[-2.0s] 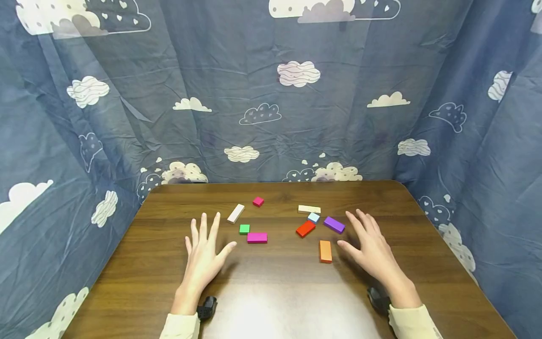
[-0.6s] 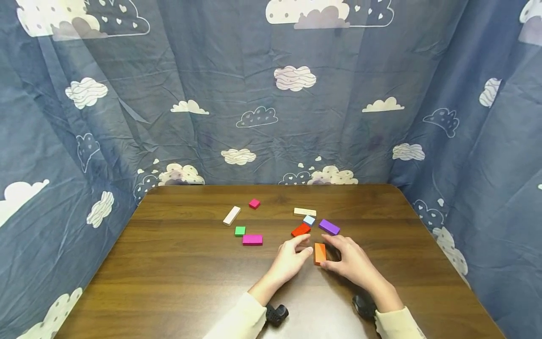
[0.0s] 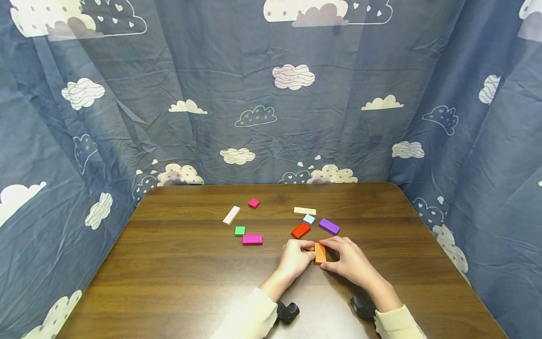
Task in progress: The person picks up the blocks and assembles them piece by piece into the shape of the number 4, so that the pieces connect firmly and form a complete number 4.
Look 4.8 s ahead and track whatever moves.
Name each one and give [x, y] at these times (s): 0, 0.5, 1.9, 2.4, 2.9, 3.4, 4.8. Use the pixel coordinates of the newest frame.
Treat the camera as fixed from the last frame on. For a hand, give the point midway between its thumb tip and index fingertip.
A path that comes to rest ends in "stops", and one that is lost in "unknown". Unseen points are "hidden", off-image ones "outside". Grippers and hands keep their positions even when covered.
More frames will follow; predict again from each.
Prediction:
orange rectangular block: [320, 253] [321, 253] [282, 253] [281, 257] stops
left hand: [322, 248] [324, 249] [286, 251] stops
right hand: [327, 252] [327, 251] [290, 253] [287, 256] [288, 259] [288, 259] [295, 232]

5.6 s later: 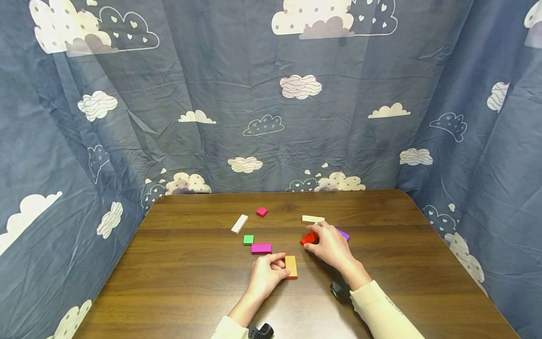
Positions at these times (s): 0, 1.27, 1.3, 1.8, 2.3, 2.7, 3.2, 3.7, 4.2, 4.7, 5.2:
red rectangular block: [310, 238] [308, 240] [308, 240] [308, 240] [305, 240] [301, 242] [298, 244] [294, 246] [292, 248] stops
right hand: [313, 236] [311, 241] [311, 241] [311, 239] [309, 239] [306, 240] [302, 243] [299, 244] [297, 246] stops

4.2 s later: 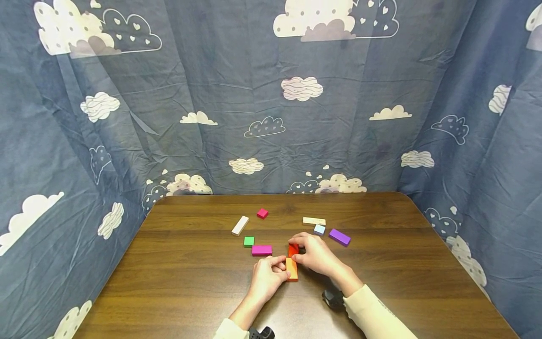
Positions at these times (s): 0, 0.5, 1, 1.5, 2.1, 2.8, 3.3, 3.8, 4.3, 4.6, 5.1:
right hand: [298, 248] [296, 248] [295, 247] [295, 248] [296, 248] [301, 240] [312, 228] [322, 226] [323, 228] stops

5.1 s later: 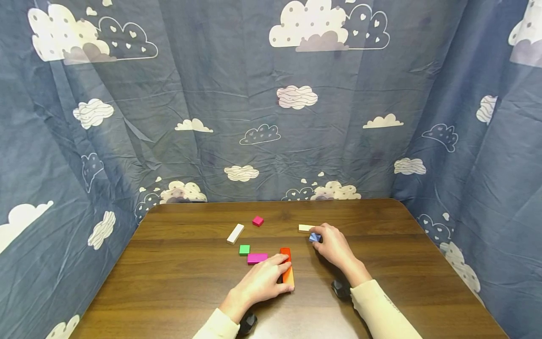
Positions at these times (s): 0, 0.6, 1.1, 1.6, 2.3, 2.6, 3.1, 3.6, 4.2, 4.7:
light blue square block: [315, 237] [314, 239] [313, 241] [312, 242] [312, 242] [308, 241] [300, 240] [290, 239] [287, 242] [285, 243]
right hand: [318, 236] [318, 237] [318, 239] [317, 239] [316, 240] [313, 238] [305, 238] [297, 237] [294, 239] [291, 241]

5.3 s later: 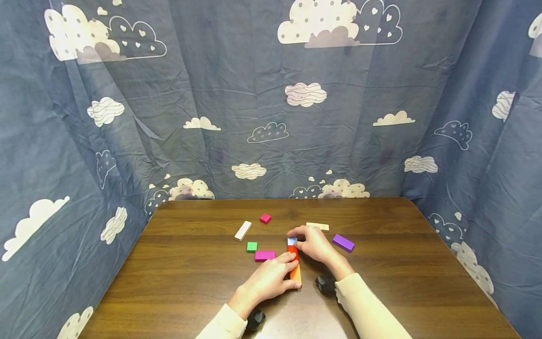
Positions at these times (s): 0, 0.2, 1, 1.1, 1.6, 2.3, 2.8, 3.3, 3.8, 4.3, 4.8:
right hand: [299, 239] [298, 239] [299, 239] [299, 239] [299, 238] [303, 233] [315, 233] [331, 234] [341, 235] [346, 237] [347, 239]

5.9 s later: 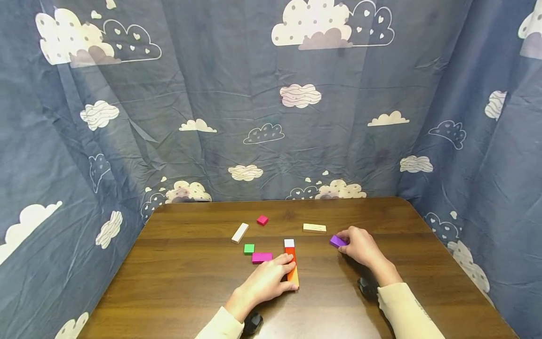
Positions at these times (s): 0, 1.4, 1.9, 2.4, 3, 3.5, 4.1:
purple rectangular block: [340, 243] [334, 242] [327, 242] [318, 239] [309, 237] [304, 240] [303, 242]
right hand: [345, 242] [342, 241] [335, 240] [326, 237] [315, 237] [311, 239] [311, 242]

